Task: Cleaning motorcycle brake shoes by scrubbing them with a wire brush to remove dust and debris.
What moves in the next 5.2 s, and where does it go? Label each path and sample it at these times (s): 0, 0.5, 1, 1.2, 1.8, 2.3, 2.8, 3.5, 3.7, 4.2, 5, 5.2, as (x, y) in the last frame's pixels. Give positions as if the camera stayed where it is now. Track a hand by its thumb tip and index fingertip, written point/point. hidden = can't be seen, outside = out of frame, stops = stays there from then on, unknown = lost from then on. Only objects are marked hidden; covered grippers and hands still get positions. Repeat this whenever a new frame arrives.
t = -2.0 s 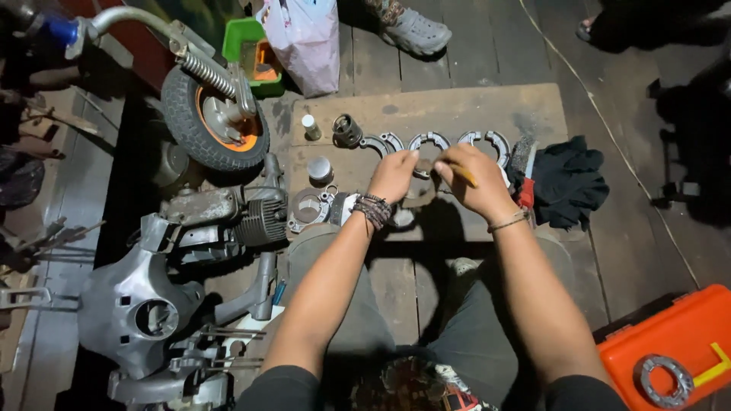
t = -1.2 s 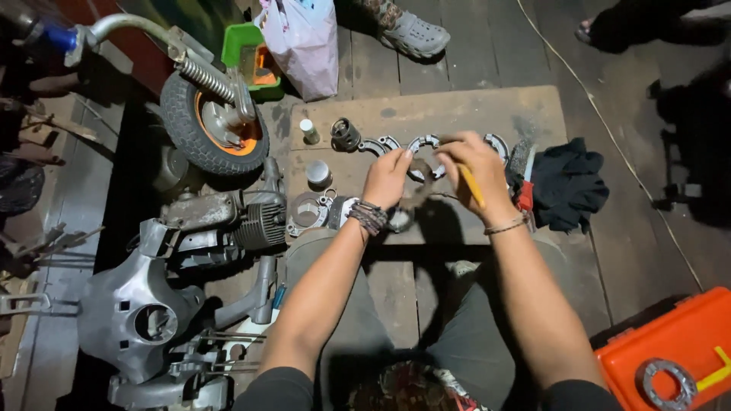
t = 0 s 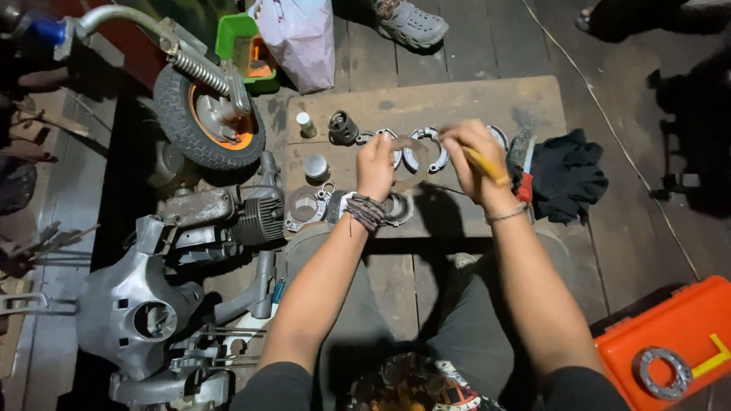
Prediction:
yellow-handled brush: (477, 160) (491, 150) (448, 184) (424, 196) (414, 193) (499, 144) (519, 140) (542, 147) (495, 161) (494, 155) (503, 140) (531, 140)
brown ring gasket: (404, 162) (383, 146) (363, 138) (382, 142) (367, 141) (427, 157) (438, 147) (438, 149) (431, 151) (420, 140) (430, 152) (421, 146)
left hand: (383, 134)/(394, 147) (353, 124)/(366, 135) (330, 117)/(345, 130) (350, 122)/(364, 130) (333, 122)/(348, 130) (442, 166)/(441, 158) (449, 183)/(425, 112) (449, 179)/(419, 112) (443, 184)/(425, 119) (425, 168)/(398, 105) (438, 184)/(425, 115) (429, 170)/(405, 107)
right hand: (445, 141)/(439, 142) (461, 133)/(455, 123) (420, 163)/(415, 151) (398, 172)/(392, 163) (396, 186)/(390, 180) (458, 134)/(446, 142) (466, 139)/(465, 139) (514, 113)/(508, 108) (466, 126)/(461, 126) (450, 148)/(448, 152) (472, 122)/(469, 129) (493, 122)/(489, 127)

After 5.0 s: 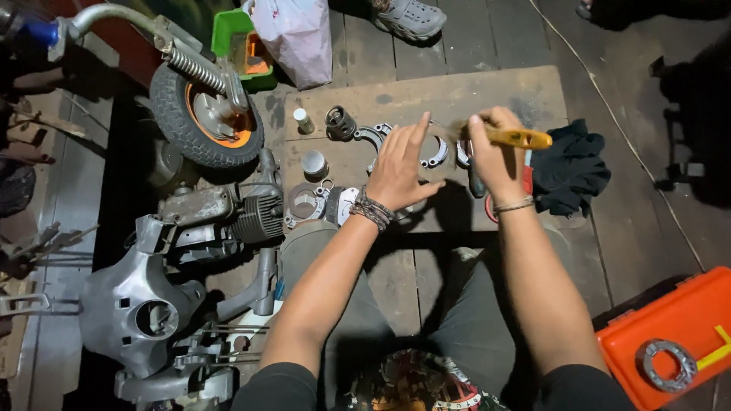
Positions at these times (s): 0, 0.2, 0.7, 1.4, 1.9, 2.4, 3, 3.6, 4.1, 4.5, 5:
yellow-handled brush: (505, 136) (534, 136) (531, 137) (525, 142) (630, 153) (645, 161) (605, 143) (615, 144) (614, 143) (630, 138) (620, 138)
brown ring gasket: (431, 148) (422, 143) (385, 153) (382, 207) (392, 201) (401, 199) stops
dark-handled screwdriver: (474, 175) (474, 175) (474, 175) (474, 175) (474, 175) (474, 175) (474, 175) (474, 175) (488, 177) (491, 169) (480, 204)
left hand: (440, 181)/(426, 112) (431, 168)/(405, 104) (404, 167)/(364, 111) (389, 212)/(396, 170) (399, 220)/(401, 172) (448, 204)/(444, 168) (475, 199)/(474, 170) (471, 181)/(487, 162) (486, 164)/(482, 165) (473, 163)/(476, 155) (464, 193)/(460, 191)
right hand: (474, 118)/(471, 126) (494, 118)/(490, 123) (492, 131)/(503, 136) (495, 142)/(502, 145) (599, 123)/(595, 121) (620, 129)/(615, 124) (586, 110)/(577, 108) (600, 108)/(583, 108) (598, 106)/(583, 107) (613, 105)/(594, 103) (604, 104)/(586, 107)

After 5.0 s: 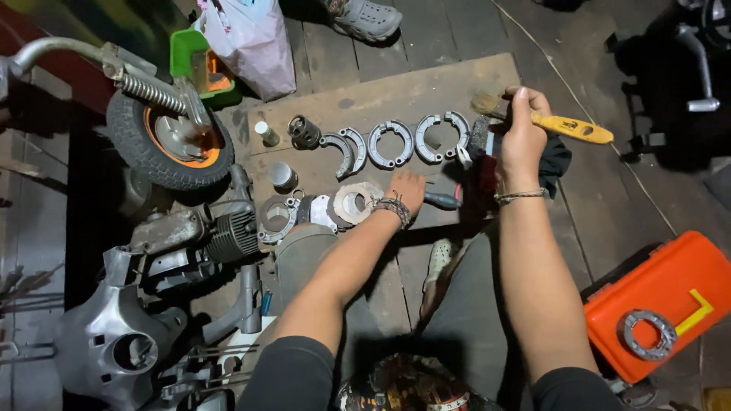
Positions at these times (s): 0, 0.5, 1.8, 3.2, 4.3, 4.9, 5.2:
yellow-handled brush: (546, 121) (551, 122) (542, 130) (489, 119) (444, 158) (451, 154) (453, 158)
dark-handled screwdriver: (432, 199) (430, 197) (412, 196) stops
curved silver brake shoe: (420, 137) (420, 137) (423, 131) (366, 123) (363, 163) stops
left hand: (420, 187)/(417, 186) (422, 191)/(415, 177) (433, 156)/(429, 159) (377, 128)/(374, 124) (372, 166)/(369, 165) stops
right hand: (526, 88)/(511, 92) (532, 86)/(520, 89) (524, 98)/(512, 99) (455, 105)/(446, 111) (400, 156)/(396, 148) (402, 152)/(401, 146) (406, 153)/(403, 146)

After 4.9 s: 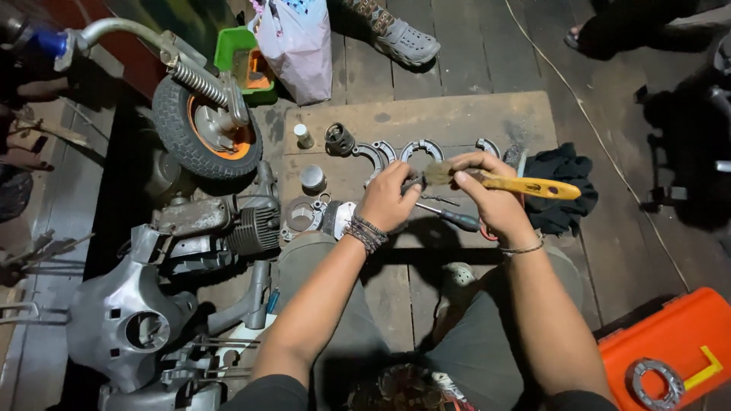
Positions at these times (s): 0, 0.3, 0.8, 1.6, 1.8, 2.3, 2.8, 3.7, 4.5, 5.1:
curved silver brake shoe: (411, 183) (415, 183) (413, 183) (411, 183) (413, 183) (415, 186) (414, 188) (410, 185) (417, 192) (420, 196)
left hand: (417, 186)/(412, 181) (419, 187)/(414, 185) (418, 187)/(414, 185) (418, 187)/(413, 183) (420, 186)/(414, 184) (422, 192)/(412, 187) (424, 192)/(417, 184) (417, 189)/(415, 181) (429, 197)/(419, 187) (440, 203)/(420, 195)

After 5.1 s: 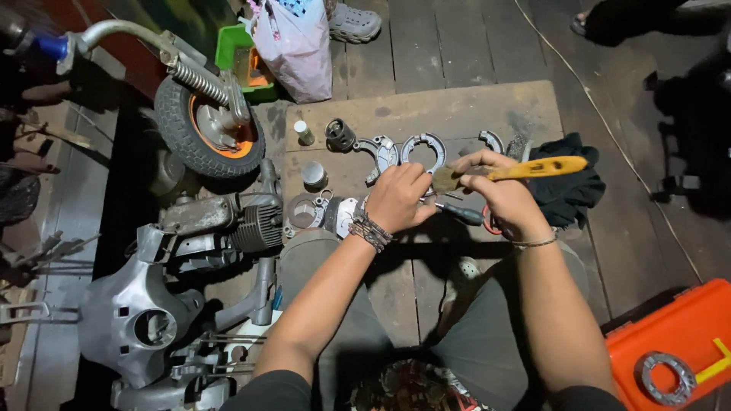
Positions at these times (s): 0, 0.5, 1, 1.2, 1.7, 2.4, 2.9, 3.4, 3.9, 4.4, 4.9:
yellow-handled brush: (512, 171) (516, 168) (511, 171) (515, 172) (501, 176) (492, 177) (505, 172) (511, 172) (514, 170) stops
left hand: (440, 196)/(420, 189) (438, 194)/(420, 188) (442, 197)/(423, 186) (442, 201)/(425, 184) (441, 197)/(426, 182) (433, 195)/(428, 178) (436, 197)/(431, 180) (437, 191)/(434, 173) stops
right hand: (462, 177)/(456, 169) (472, 165)/(467, 157) (462, 180)/(456, 171) (468, 170)/(462, 164) (456, 180)/(448, 172) (454, 174)/(450, 169) (461, 167)/(456, 157) (467, 165)/(464, 157) (466, 170)/(461, 161) (468, 164)/(464, 158) (464, 171)/(464, 164)

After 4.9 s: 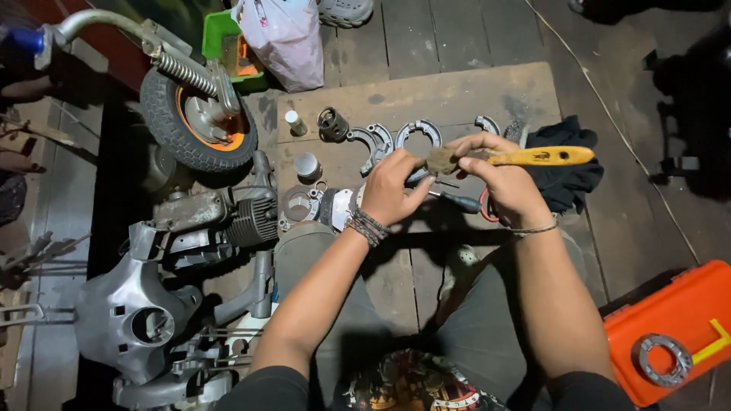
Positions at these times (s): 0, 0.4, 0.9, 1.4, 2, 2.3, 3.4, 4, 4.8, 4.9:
yellow-handled brush: (514, 158) (517, 158) (520, 163) (480, 173) (493, 172) (495, 169) (509, 159) (507, 159) (518, 155) (512, 153)
curved silver brake shoe: (415, 176) (412, 175) (410, 169) (401, 185) (402, 180) (405, 177) (413, 173) stops
left hand: (430, 179)/(424, 164) (425, 176)/(421, 167) (406, 158)/(415, 163) (396, 149)/(409, 164) (398, 150)/(410, 164) (397, 154)/(409, 166) (415, 165)/(414, 178) stops
right hand: (458, 161)/(458, 154) (462, 160)/(461, 154) (464, 158)/(464, 152) (444, 160)/(436, 155) (448, 159)/(444, 154) (448, 159)/(443, 154) (460, 153)/(457, 144) (462, 152)/(458, 144) (466, 155)/(464, 150) (466, 155)/(462, 149)

